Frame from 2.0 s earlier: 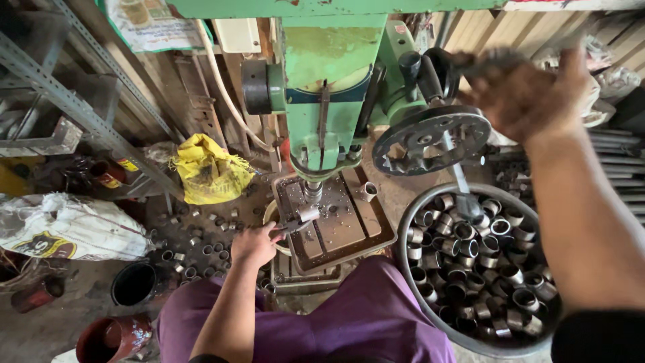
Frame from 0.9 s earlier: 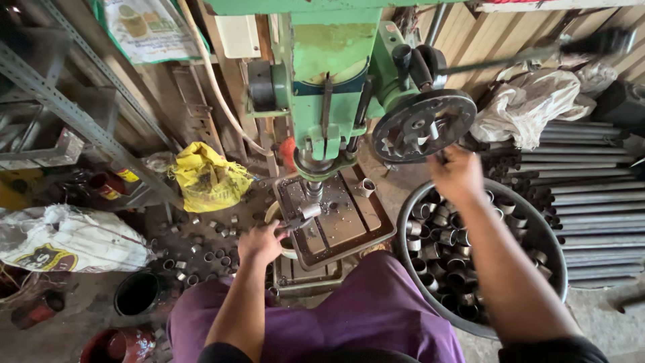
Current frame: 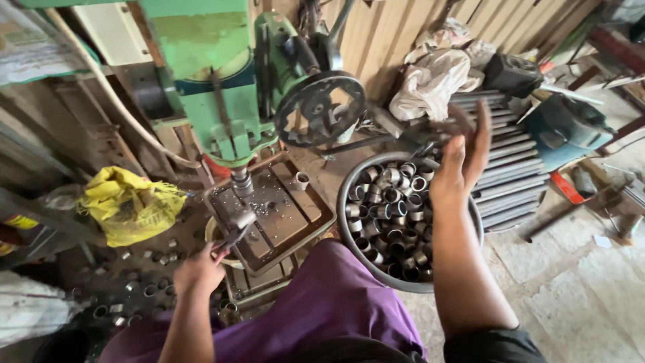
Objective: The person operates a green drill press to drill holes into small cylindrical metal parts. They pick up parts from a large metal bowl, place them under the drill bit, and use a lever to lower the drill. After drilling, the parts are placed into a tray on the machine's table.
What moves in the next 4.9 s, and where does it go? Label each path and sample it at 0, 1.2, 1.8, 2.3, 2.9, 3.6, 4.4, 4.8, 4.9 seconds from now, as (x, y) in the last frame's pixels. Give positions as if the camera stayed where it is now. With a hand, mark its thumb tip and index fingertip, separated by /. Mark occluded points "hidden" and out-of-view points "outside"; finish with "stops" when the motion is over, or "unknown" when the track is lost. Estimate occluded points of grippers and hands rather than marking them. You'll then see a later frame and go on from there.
metal pliers: (230, 240) (265, 246) (267, 251) (240, 235) stops
drill press feed lever with black knobs: (331, 52) (331, 52) (331, 52) (331, 52) (345, 57) (351, 58) (351, 61) stops
short metal sleeve: hidden (334, 210) (287, 228) (251, 217) stops
left hand: (220, 259)/(215, 248) (248, 265)/(265, 255) (254, 265)/(254, 257) (233, 244)/(225, 234) stops
right hand: (459, 141)/(481, 111) (343, 199)/(335, 202) (295, 212)/(297, 215) (438, 105)/(399, 112) (374, 151)/(368, 138) (362, 151)/(367, 137) (357, 150)/(360, 138) (357, 150)/(358, 148) (357, 148)/(357, 151)

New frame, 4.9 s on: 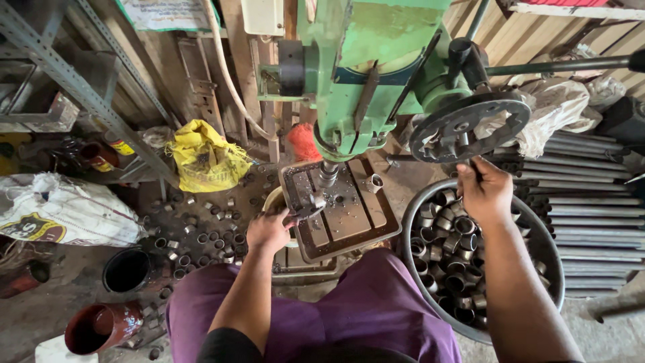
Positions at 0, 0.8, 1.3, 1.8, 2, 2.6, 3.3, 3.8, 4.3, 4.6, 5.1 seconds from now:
metal pliers: (303, 214) (304, 210) (303, 212) (304, 212) (302, 211) (301, 213) (285, 213) (307, 224) (332, 236) (348, 244) (354, 255)
drill press feed lever with black knobs: (484, 70) (488, 67) (482, 60) (473, 61) (470, 60) (470, 62) (474, 51) stops
short metal sleeve: (319, 201) (318, 198) (319, 200) (319, 200) (318, 200) (317, 201) (300, 194) hidden hidden hidden hidden
short metal sleeve: hidden hidden hidden hidden hidden hidden hidden (454, 232) (442, 232) (402, 228) (384, 237)
left hand: (292, 223)/(291, 210) (292, 222)/(290, 211) (290, 224)/(289, 213) (290, 224)/(287, 210) (290, 222)/(287, 209) (290, 226)/(286, 212) (270, 232)/(270, 220) (243, 243)/(209, 241) (267, 239)/(256, 230) (317, 262)/(334, 260) (334, 276)/(341, 264)
right hand: (460, 164)/(457, 167) (470, 109)/(462, 105) (546, 73)/(508, 61) (470, 162)/(477, 122) (467, 160)/(473, 119) (558, 145)/(543, 128) (534, 204)/(535, 196) (428, 245)/(429, 236) (453, 220)/(443, 225) (417, 214)/(402, 222) (390, 247)/(379, 225)

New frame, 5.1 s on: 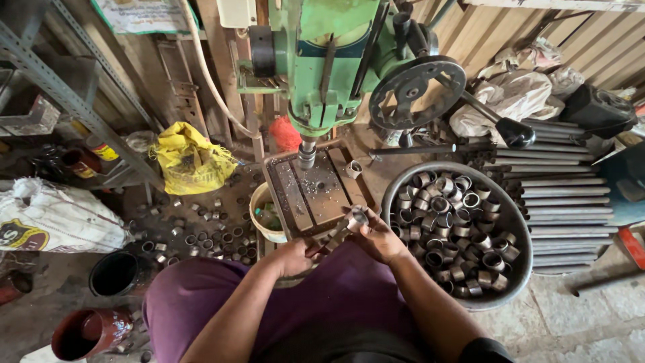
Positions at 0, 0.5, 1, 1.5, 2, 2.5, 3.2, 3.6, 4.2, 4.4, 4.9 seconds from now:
metal pliers: (332, 240) (317, 231) (285, 204) stops
drill press feed lever with black knobs: (427, 40) (427, 40) (424, 39) (429, 46) (430, 45) (432, 48) (431, 50) (435, 53) stops
short metal sleeve: (357, 219) (339, 214) (299, 190) stops
left hand: (312, 260)/(319, 249) (294, 252)/(299, 234) (274, 215)/(268, 203) (275, 214)/(269, 201) (274, 216)/(269, 201) (273, 215)/(268, 201) (277, 208)/(270, 196) (277, 209)/(270, 201) stops
right hand: (362, 227)/(352, 208) (362, 217)/(362, 202) (524, 113)/(499, 108) (451, 151)/(449, 127) (451, 146)/(450, 128) (432, 150)/(437, 134) (429, 149)/(435, 135) (425, 148)/(432, 136) (423, 147)/(429, 133) (422, 146)/(426, 132) (421, 145)/(423, 133)

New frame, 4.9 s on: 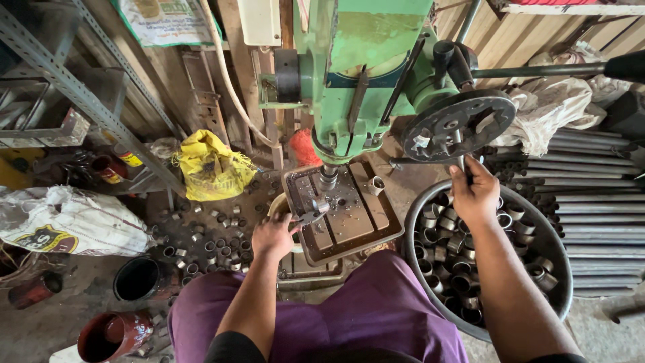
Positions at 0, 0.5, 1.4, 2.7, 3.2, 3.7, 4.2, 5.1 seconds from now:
metal pliers: (306, 219) (306, 217) (308, 215) (306, 217) (306, 217) (288, 226) (220, 249) (266, 227)
drill press feed lever with black knobs: (470, 71) (472, 72) (468, 56) (463, 60) (469, 57) stops
short metal sleeve: (321, 206) (320, 205) (321, 204) (320, 205) (322, 204) (305, 204) hidden hidden
short metal sleeve: hidden hidden hidden hidden hidden hidden (436, 206) (417, 217)
left hand: (299, 226)/(290, 221) (297, 226)/(290, 218) (298, 224)/(288, 219) (297, 228)/(289, 222) (297, 232)/(291, 217) (284, 248)/(288, 244) (237, 261)/(224, 248) (269, 248)/(271, 238)
right hand: (453, 167)/(455, 154) (481, 111)/(459, 116) (532, 162)/(509, 156) (475, 165)/(487, 147) (546, 165)/(621, 132) (463, 202)/(465, 196) (425, 209)/(431, 198) (426, 206)/(418, 205)

